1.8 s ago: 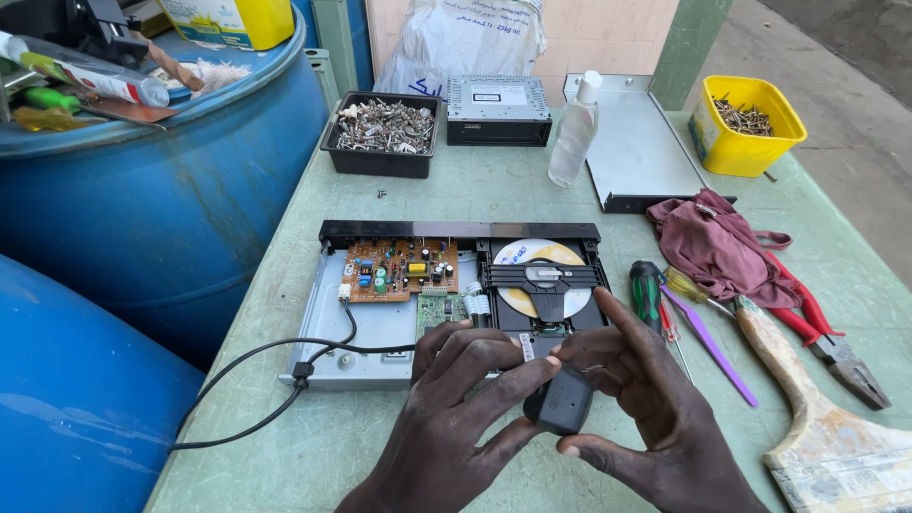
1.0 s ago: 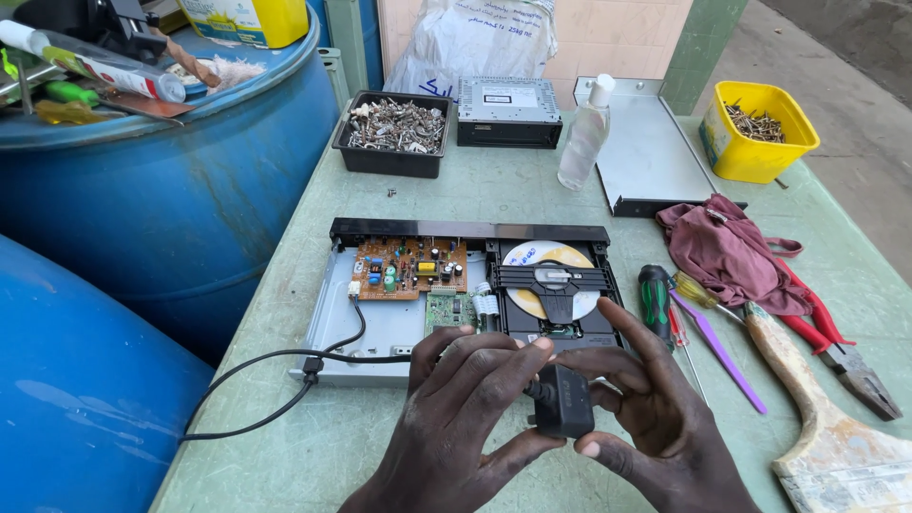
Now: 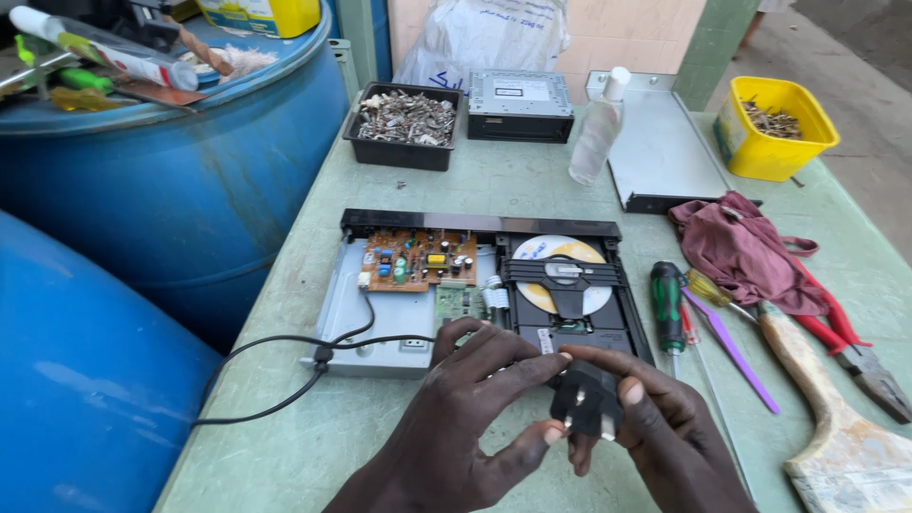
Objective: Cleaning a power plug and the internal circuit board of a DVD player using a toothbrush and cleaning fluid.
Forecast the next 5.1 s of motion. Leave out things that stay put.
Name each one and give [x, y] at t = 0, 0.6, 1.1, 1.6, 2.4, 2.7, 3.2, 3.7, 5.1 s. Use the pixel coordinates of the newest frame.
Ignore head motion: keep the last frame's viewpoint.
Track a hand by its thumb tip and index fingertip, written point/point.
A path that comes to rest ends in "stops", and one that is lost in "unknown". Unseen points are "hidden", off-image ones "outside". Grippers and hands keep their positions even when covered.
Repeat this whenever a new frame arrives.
black three-pin power plug with cord: [586, 400] [568, 390] [498, 362] [443, 353] [411, 328] [410, 329] [406, 333] [404, 340] [410, 313]
left hand: [558, 424]/[569, 361] [551, 425]/[539, 362] [493, 400]/[463, 360] [453, 392]/[412, 364] [429, 365]/[380, 359] [428, 364]/[379, 361] [428, 372]/[383, 360] [392, 363]/[371, 380] [427, 353]/[385, 345]
right hand: [625, 386]/[565, 352] [623, 370]/[589, 333] [653, 347]/[621, 315] [650, 339]/[625, 305] [664, 344]/[638, 306] [664, 340]/[645, 302] [664, 347]/[638, 310] [660, 349]/[633, 315] [648, 352]/[625, 321]

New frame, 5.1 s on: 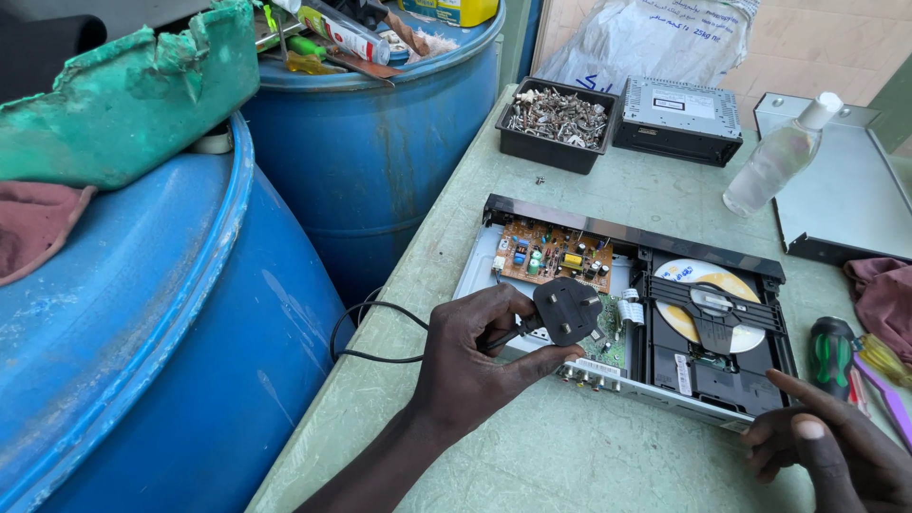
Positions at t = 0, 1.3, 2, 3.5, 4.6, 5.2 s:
black three-pin power plug with cord: [567, 309] [633, 445] [691, 452] [679, 491] [666, 497] [665, 492]
clear bottle with white cap: [777, 160] [777, 160] [777, 160] outside outside outside
purple toothbrush: [891, 400] [896, 402] [870, 449] outside stops
left hand: [578, 351]/[536, 333] [621, 476]/[605, 422] [722, 478]/[681, 445] outside/[667, 484] outside/[646, 481] outside/[653, 486]
right hand: [804, 413]/[775, 372] [889, 418]/[902, 412] [848, 464]/[857, 448] outside/[818, 493] outside/[798, 474] outside/[827, 501]

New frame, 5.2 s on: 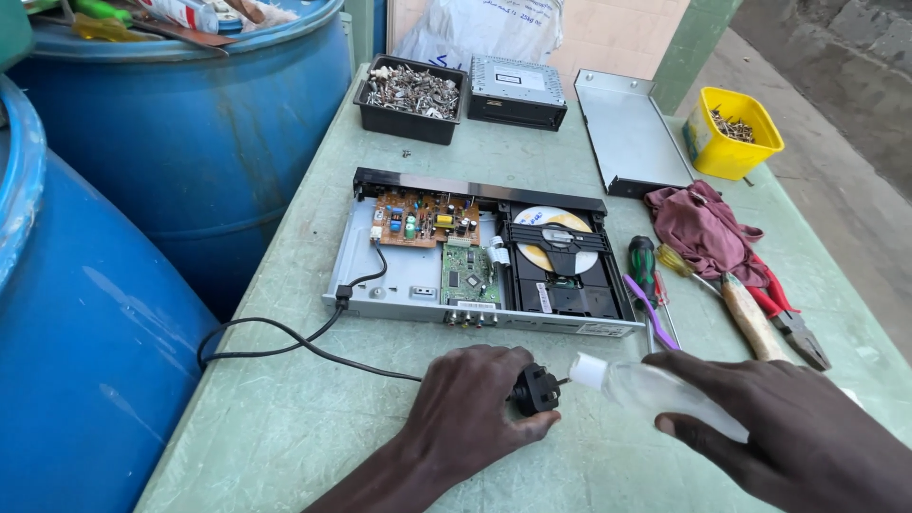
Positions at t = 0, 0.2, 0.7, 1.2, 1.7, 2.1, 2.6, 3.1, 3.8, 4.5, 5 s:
black three-pin power plug with cord: [536, 389] [536, 390] [534, 386] [534, 385] [525, 381] [527, 381] [534, 384] [535, 376] [523, 371] [510, 375] [503, 374]
clear bottle with white cap: [661, 395] [666, 392] [665, 398] [656, 402] [622, 404] [637, 403] [708, 285] [638, 153] [640, 164] stops
purple toothbrush: [656, 319] [656, 319] [656, 319] [656, 319] [656, 319] [656, 319] [656, 319] [656, 319] [708, 325] [615, 416] [552, 435]
left hand: [555, 419]/[526, 387] [554, 420]/[527, 389] [551, 420]/[525, 384] [552, 414]/[520, 376] [550, 413]/[518, 371] [550, 413]/[520, 366] [547, 414]/[518, 374] [541, 414]/[527, 354] [532, 400]/[522, 354] [522, 399]/[492, 379] [512, 402]/[490, 369]
right hand: [660, 427]/[642, 361] [663, 426]/[643, 358] [663, 432]/[642, 363] [654, 434]/[632, 364] [627, 434]/[602, 368] [636, 440]/[615, 369] [711, 296]/[707, 254] [629, 155]/[658, 130] [671, 365]/[669, 356] [643, 483]/[617, 424] [578, 476]/[554, 430]

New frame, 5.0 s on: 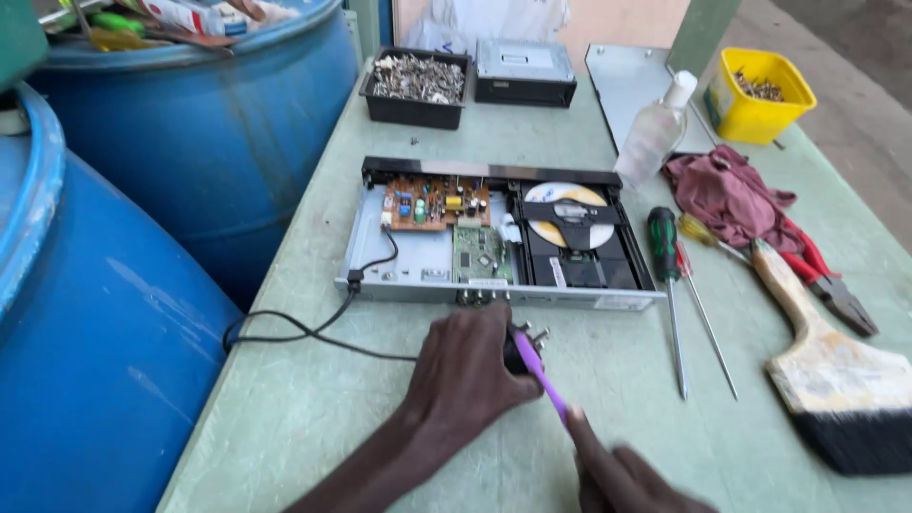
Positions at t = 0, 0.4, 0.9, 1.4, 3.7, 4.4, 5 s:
black three-pin power plug with cord: [519, 352] [519, 349] [511, 348] [520, 338] [518, 302] [508, 321] [489, 307]
purple toothbrush: [556, 398] [562, 383] [551, 377] [625, 417] [594, 338] [650, 300] [642, 345]
left hand: [530, 380]/[505, 347] [533, 374]/[506, 347] [534, 369]/[518, 349] [539, 365]/[514, 330] [530, 316]/[508, 317] [518, 347]/[508, 315] [496, 343]/[494, 287]
right hand: [600, 451]/[572, 404] [605, 455]/[577, 394] [589, 435]/[568, 385] [631, 438]/[640, 437] [611, 371]/[610, 355] [683, 337]/[647, 292] [695, 367]/[651, 332]

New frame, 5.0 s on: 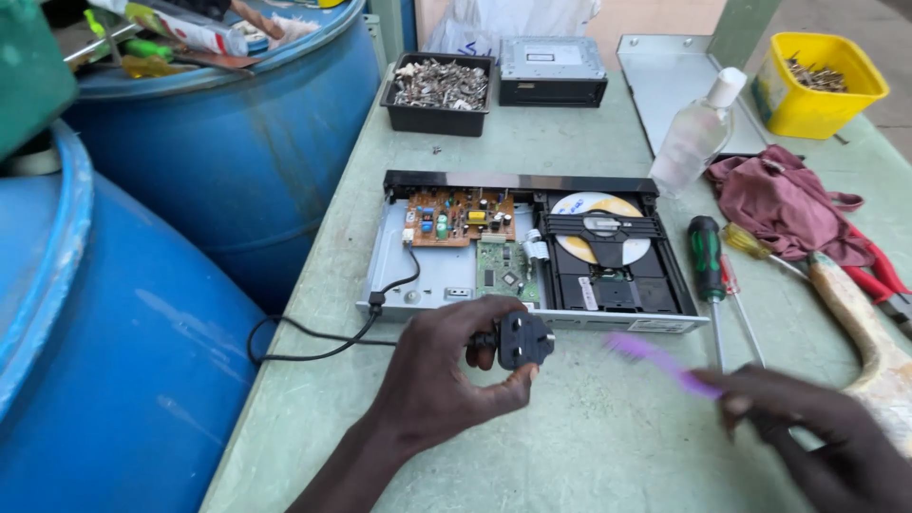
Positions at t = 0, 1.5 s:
black three-pin power plug with cord: [523, 341] [482, 389]
purple toothbrush: [691, 379] [783, 311]
yellow-handled screwdriver: [762, 252] [753, 215]
left hand: [531, 380]/[528, 318] [487, 405]/[476, 350]
right hand: [753, 406]/[701, 365] [754, 241]/[748, 243]

